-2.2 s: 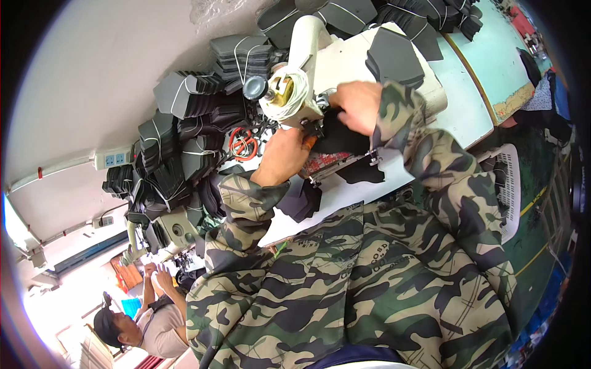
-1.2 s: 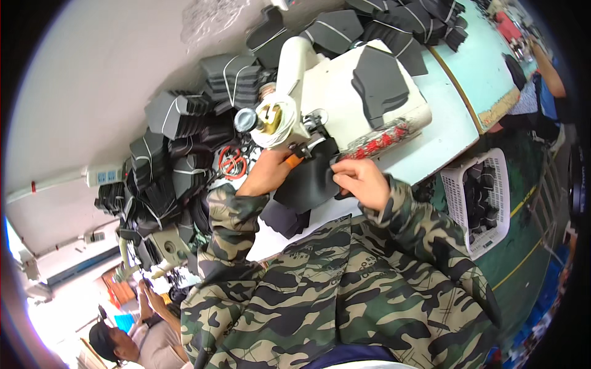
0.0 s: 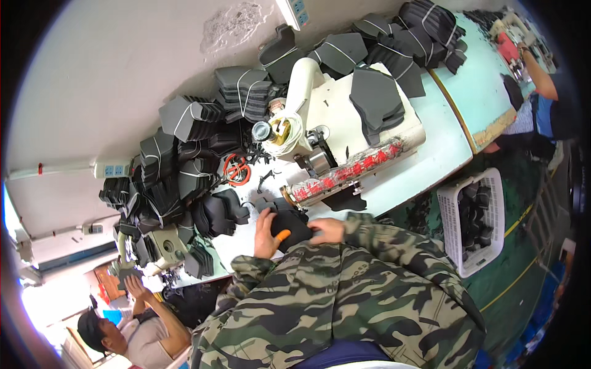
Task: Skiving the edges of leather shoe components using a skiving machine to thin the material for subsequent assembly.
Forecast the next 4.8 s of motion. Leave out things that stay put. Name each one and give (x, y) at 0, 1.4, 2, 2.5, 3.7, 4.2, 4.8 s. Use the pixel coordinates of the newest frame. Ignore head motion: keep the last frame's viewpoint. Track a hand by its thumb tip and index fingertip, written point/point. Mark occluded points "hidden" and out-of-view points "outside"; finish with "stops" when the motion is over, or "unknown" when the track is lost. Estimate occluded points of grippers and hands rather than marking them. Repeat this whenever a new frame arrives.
black leather shoe piece: (291, 229) (330, 196) (306, 193) (376, 100) (376, 100) (376, 100) hidden
black leather shoe piece: hidden hidden (279, 230) (284, 220) (335, 191) (292, 209) (379, 98)
left hand: (287, 233)/(274, 214) (318, 203)/(329, 209) (303, 167)/(299, 165) (279, 214)/(273, 203) (305, 197)/(318, 211) (288, 185)/(288, 185) (275, 212)/(269, 200)
right hand: (310, 243)/(309, 229) (363, 199)/(349, 187) (332, 202)/(330, 178) (405, 123)/(393, 106) (351, 190)/(341, 173) (308, 227)/(300, 207) (402, 118)/(394, 106)

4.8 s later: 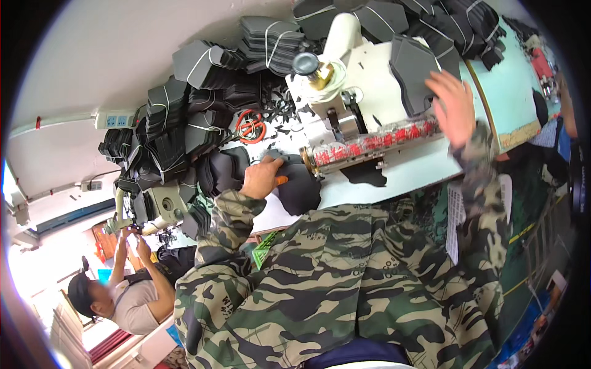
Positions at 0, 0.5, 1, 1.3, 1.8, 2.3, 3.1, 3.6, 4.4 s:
black leather shoe piece: (297, 187) (330, 169) (350, 156) (358, 153) (316, 188) (334, 158) (407, 69) (416, 73) (416, 73)
black leather shoe piece: hidden (298, 192) (298, 192) (298, 192) (298, 192) (298, 192) (298, 192) (298, 192) (326, 190)
left hand: (285, 179)/(280, 165) (306, 159)/(307, 166) (322, 131)/(324, 121) (326, 130)/(318, 130) (317, 160)/(321, 166) (325, 132)/(322, 136) (276, 134)/(272, 125) (277, 115)/(284, 124) (315, 180)/(316, 172)
right hand: (439, 97)/(432, 81) (349, 171)/(343, 154) (364, 136)/(355, 126) (364, 123)/(358, 107) (346, 187)/(339, 175) (370, 156)/(373, 139) (400, 93)/(417, 52) (363, 185)/(363, 167) (348, 200)/(336, 192)

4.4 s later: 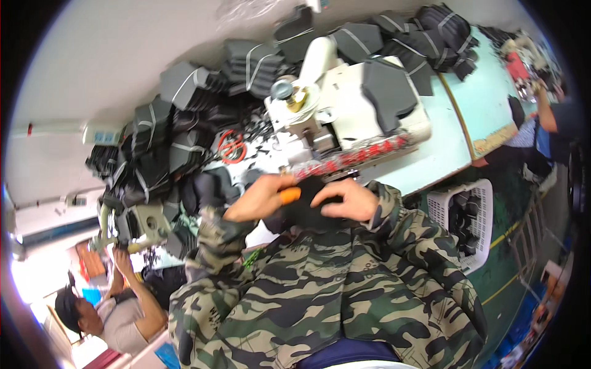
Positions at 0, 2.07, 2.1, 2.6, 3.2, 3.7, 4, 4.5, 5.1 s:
black leather shoe piece: (307, 203) (389, 91) (389, 91) (389, 91) (389, 91) (389, 91) (389, 91) (389, 91) hidden
black leather shoe piece: hidden (275, 208) (277, 210) (304, 184) (303, 184) (348, 154) (297, 199) (316, 171) (388, 92)
left hand: (296, 195)/(297, 189) (268, 202)/(264, 191) (269, 204)/(267, 197) (283, 167)/(282, 172) (283, 164)/(284, 168) (306, 179)/(307, 192) (298, 181)/(294, 188) (304, 153)/(304, 154) (279, 206)/(276, 197)
right hand: (328, 213)/(317, 207) (364, 175)/(356, 162) (344, 196)/(334, 185) (322, 187)/(316, 174) (320, 187)/(314, 174) (367, 152)/(359, 141) (320, 206)/(314, 190) (343, 177)/(345, 160) (347, 203)/(335, 194)

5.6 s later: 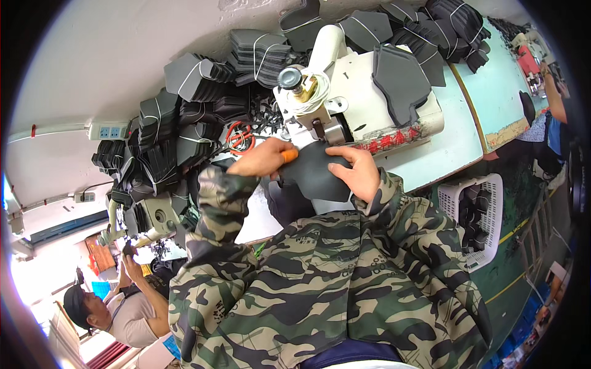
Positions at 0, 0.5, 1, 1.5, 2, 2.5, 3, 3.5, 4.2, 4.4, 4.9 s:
black leather shoe piece: (316, 172) (364, 154) (300, 184) (332, 160) (401, 77) (401, 77) (401, 77) (401, 77) hidden hidden hidden
black leather shoe piece: (289, 203) (289, 203) (289, 203) (289, 203) (290, 202) (316, 170) (354, 155) (296, 181) (404, 76) stops
black leather shoe piece: hidden hidden hidden hidden hidden (288, 203) hidden hidden (290, 197) (287, 202) (314, 171)
left hand: (295, 154)/(296, 160) (310, 164)/(311, 176) (296, 160)/(295, 167) (301, 146)/(302, 150) (286, 195)/(282, 189) (299, 148)/(295, 154) (321, 174)/(326, 184) (296, 155)/(294, 156) (283, 193)/(276, 182) (279, 188)/(272, 183) (295, 147)/(295, 154)
right hand: (331, 169)/(328, 153) (378, 141)/(368, 140) (327, 192)/(320, 179) (346, 163)/(343, 153) (397, 143)/(391, 130) (334, 180)/(328, 165) (369, 154)/(358, 138) (318, 195)/(311, 174) (433, 102)/(421, 80) (360, 172)/(353, 162) (335, 183)/(328, 168)

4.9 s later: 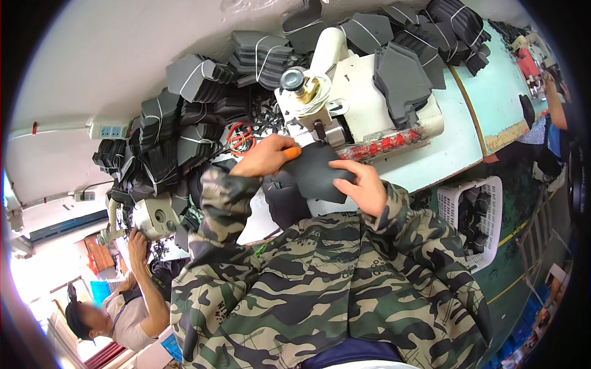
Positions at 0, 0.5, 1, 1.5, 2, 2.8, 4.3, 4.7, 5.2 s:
black leather shoe piece: (316, 173) (359, 163) (298, 181) (391, 85) (407, 74) (407, 74) hidden hidden hidden
black leather shoe piece: (287, 205) (287, 205) (287, 205) (287, 205) (294, 202) (337, 165) (411, 76) stops
black leather shoe piece: hidden hidden hidden hidden hidden (287, 198) (290, 198) (305, 205) (335, 165)
left hand: (297, 148)/(297, 155) (321, 175)/(329, 185) (298, 157)/(297, 160) (284, 151)/(274, 153) (286, 196)/(283, 190) (315, 144)/(313, 141) (285, 203)/(279, 186) (304, 209)/(302, 206) (315, 141)/(313, 140)
right hand: (336, 184)/(329, 169) (376, 162)/(364, 146) (320, 193)/(312, 172) (401, 107)/(393, 90) (349, 209)/(338, 201) (353, 177)/(348, 162) (438, 106)/(426, 86) (350, 210)/(336, 202) (350, 178)/(345, 161)

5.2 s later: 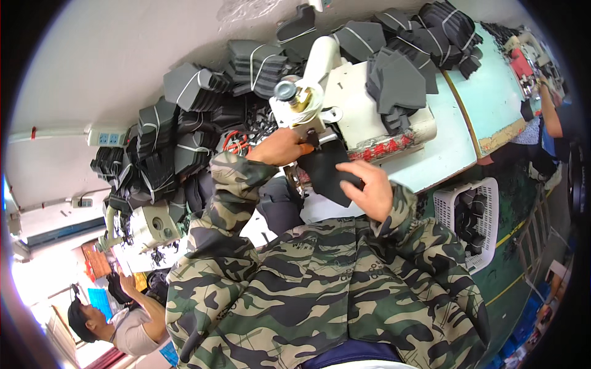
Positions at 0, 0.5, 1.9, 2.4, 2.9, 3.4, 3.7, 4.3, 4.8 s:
black leather shoe piece: (329, 172) (323, 199) (401, 73) (401, 73) (401, 73) (401, 73) (401, 73) hidden hidden
black leather shoe piece: (280, 205) hidden (291, 205) (322, 178) (344, 173) (303, 195) (292, 190) (396, 71) (398, 81)
left hand: (309, 148)/(307, 147) (302, 175)/(310, 186) (294, 216)/(290, 213) (306, 153)/(304, 153) (316, 176)/(328, 186) (297, 175)/(300, 182) (292, 163)/(291, 163) (274, 191)/(262, 187) (293, 212)/(295, 204)
right hand: (344, 184)/(339, 167) (338, 208)/(329, 192) (345, 213)/(335, 206) (335, 196)/(329, 179) (361, 180)/(353, 163) (332, 208)/(325, 193) (318, 205)/(311, 187) (418, 95)/(405, 71) (340, 214)/(326, 206)

